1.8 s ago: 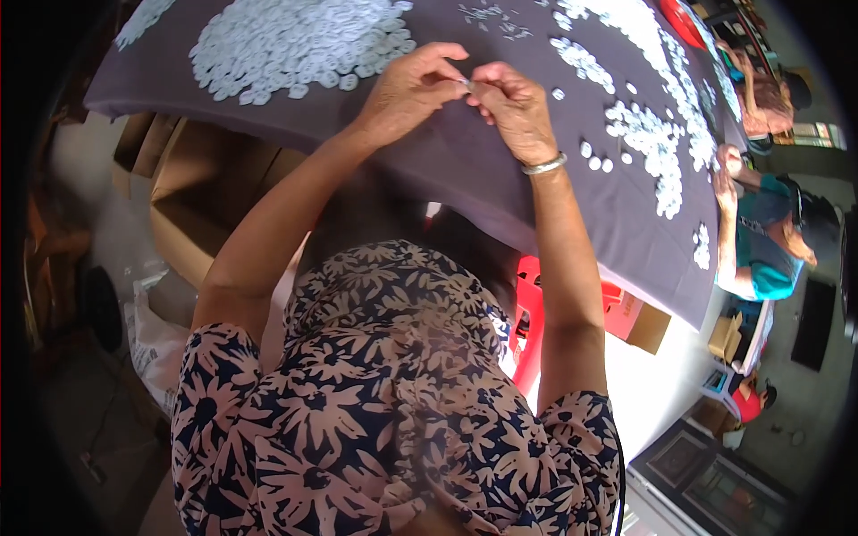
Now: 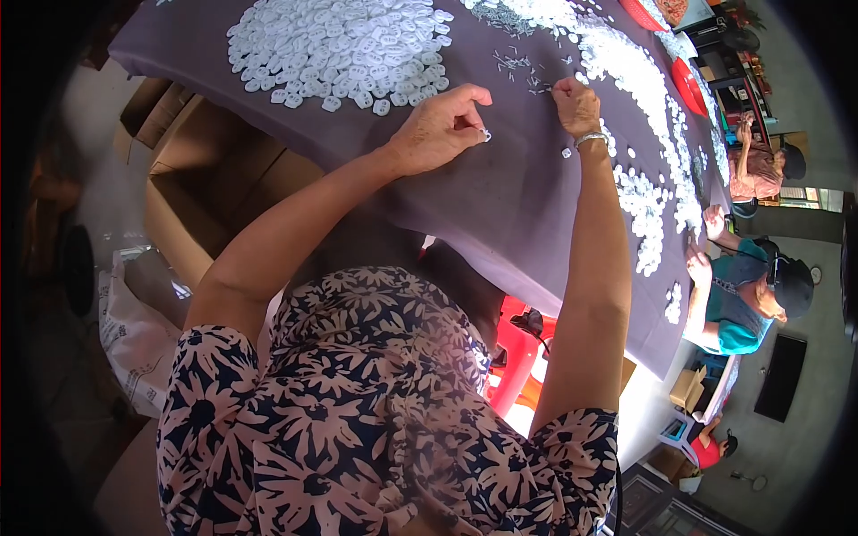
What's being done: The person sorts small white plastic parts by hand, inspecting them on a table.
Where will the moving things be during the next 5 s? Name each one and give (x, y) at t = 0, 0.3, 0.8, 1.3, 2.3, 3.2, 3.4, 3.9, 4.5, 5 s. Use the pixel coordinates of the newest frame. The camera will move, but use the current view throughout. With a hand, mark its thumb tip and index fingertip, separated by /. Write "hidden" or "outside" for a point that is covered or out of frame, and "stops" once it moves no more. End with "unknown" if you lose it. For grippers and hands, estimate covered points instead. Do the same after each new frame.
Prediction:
white rounded plastic shell: (598, 222) (598, 222) (598, 222) (598, 222) (598, 222) (598, 222) (598, 222) (595, 217) (606, 199) (570, 160)
tiny metal pin: (550, 88) (540, 95) (520, 109) (492, 129) (486, 131) (476, 123) (481, 124) stops
left hand: (478, 134)/(487, 106) (480, 134)/(488, 104) (482, 137)/(489, 108) (480, 135)/(489, 104) (477, 134)/(488, 103) (471, 129)/(472, 87) (475, 130)/(475, 88) (474, 130)/(475, 92) (474, 131)/(477, 95) (477, 133)/(483, 100)
right hand: (553, 87)/(555, 84) (557, 103)/(553, 104) (551, 126)/(547, 117) (502, 122)/(499, 117) (491, 124)/(487, 121) (509, 129)/(507, 124) (593, 181)/(591, 175) (596, 217)/(602, 212) (609, 201)/(606, 188) (582, 162)/(572, 149)

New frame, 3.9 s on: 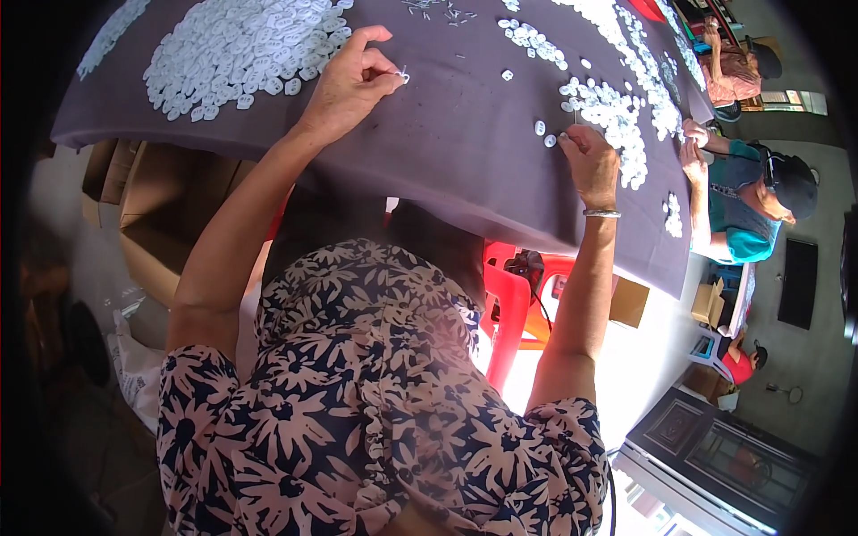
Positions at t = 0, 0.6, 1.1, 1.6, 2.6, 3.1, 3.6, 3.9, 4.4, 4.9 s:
white rounded plastic shell: (563, 138) (564, 113) (499, 75) (427, 56) (409, 65) (403, 66) (403, 68) (409, 72) (409, 74) (403, 80)
left hand: (398, 79)/(390, 42) (398, 79)/(393, 44) (403, 80)/(401, 47) (406, 80)/(402, 46) (404, 81)/(403, 45) (400, 76)/(398, 43) (401, 79)/(393, 42) (401, 81)/(399, 45) (405, 72)/(409, 47) (399, 78)/(410, 50)
right hand: (564, 138)/(570, 132) (569, 115)/(563, 103) (516, 75)/(501, 65) (439, 53)/(441, 48) (424, 58)/(426, 59) (417, 66)/(409, 57) (413, 79)/(407, 64) (407, 92)/(407, 70) (405, 87)/(408, 69) (389, 91)/(409, 78)

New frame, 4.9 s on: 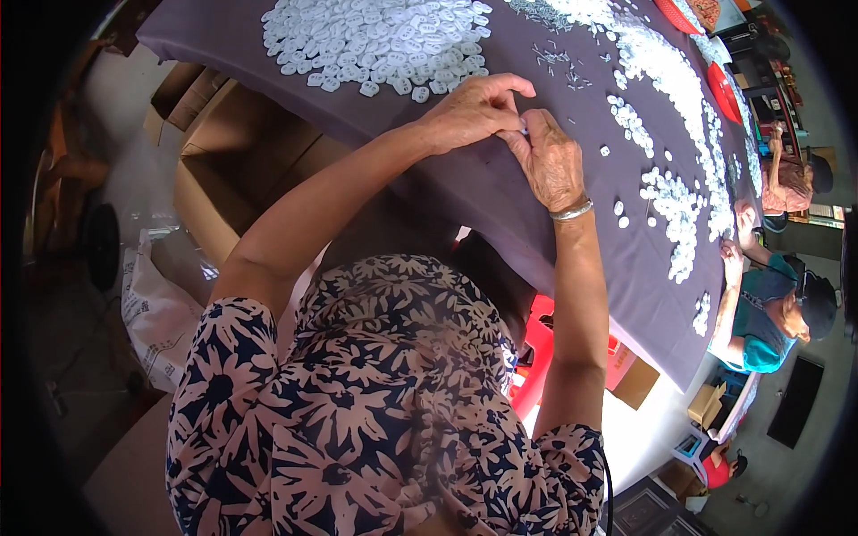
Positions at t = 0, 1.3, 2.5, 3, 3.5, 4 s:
white rounded plastic shell: (523, 127) (492, 61) hidden hidden hidden hidden
left hand: (518, 124)/(533, 100) (493, 65)/(496, 51) (527, 126)/(540, 95) (527, 129)/(537, 102) (528, 129)/(533, 104) (528, 121)/(528, 97)
right hand: (504, 131)/(526, 126) (567, 129)/(574, 134) (546, 134)/(548, 127) (541, 136)/(540, 126) (595, 120)/(595, 112) (570, 106)/(569, 108)

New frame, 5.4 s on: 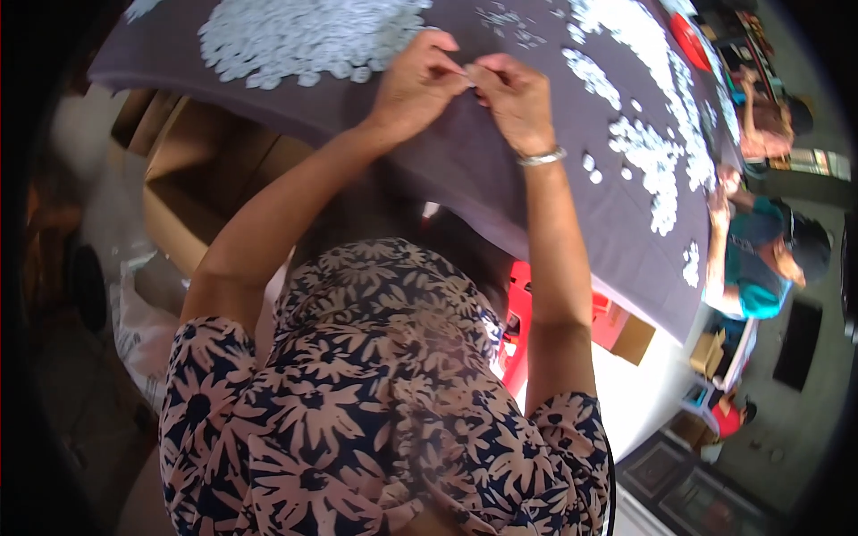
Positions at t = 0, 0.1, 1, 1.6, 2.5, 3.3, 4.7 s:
small white plastic insert: (468, 76) (462, 76) (472, 83) (476, 83) (481, 90) (483, 89) hidden
white rounded plastic shell: (589, 162) (589, 162) (584, 159) (574, 133) (491, 72) (489, 76) (480, 81)
tiny metal pin: (469, 72) (463, 72) (476, 76) (481, 75) (486, 83) (488, 83) hidden
left hand: (466, 80)/(456, 51) (461, 78)/(452, 49) (469, 83)/(467, 64) stops
right hand: (472, 71)/(472, 71) (469, 67)/(469, 69) (588, 162)/(593, 159) (574, 136)/(574, 125) (504, 72)/(499, 64) (503, 75)/(498, 67) (471, 98)/(480, 76)

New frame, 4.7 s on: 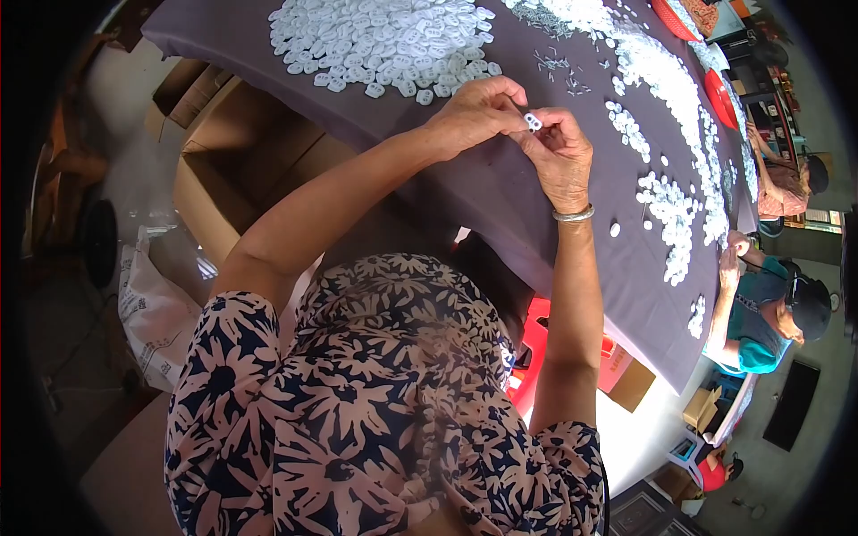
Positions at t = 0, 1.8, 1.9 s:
white rounded plastic shell: (532, 122) (517, 133) (518, 134)
right hand: (518, 135)/(530, 116) (503, 132)/(523, 138) (502, 132)/(523, 138)

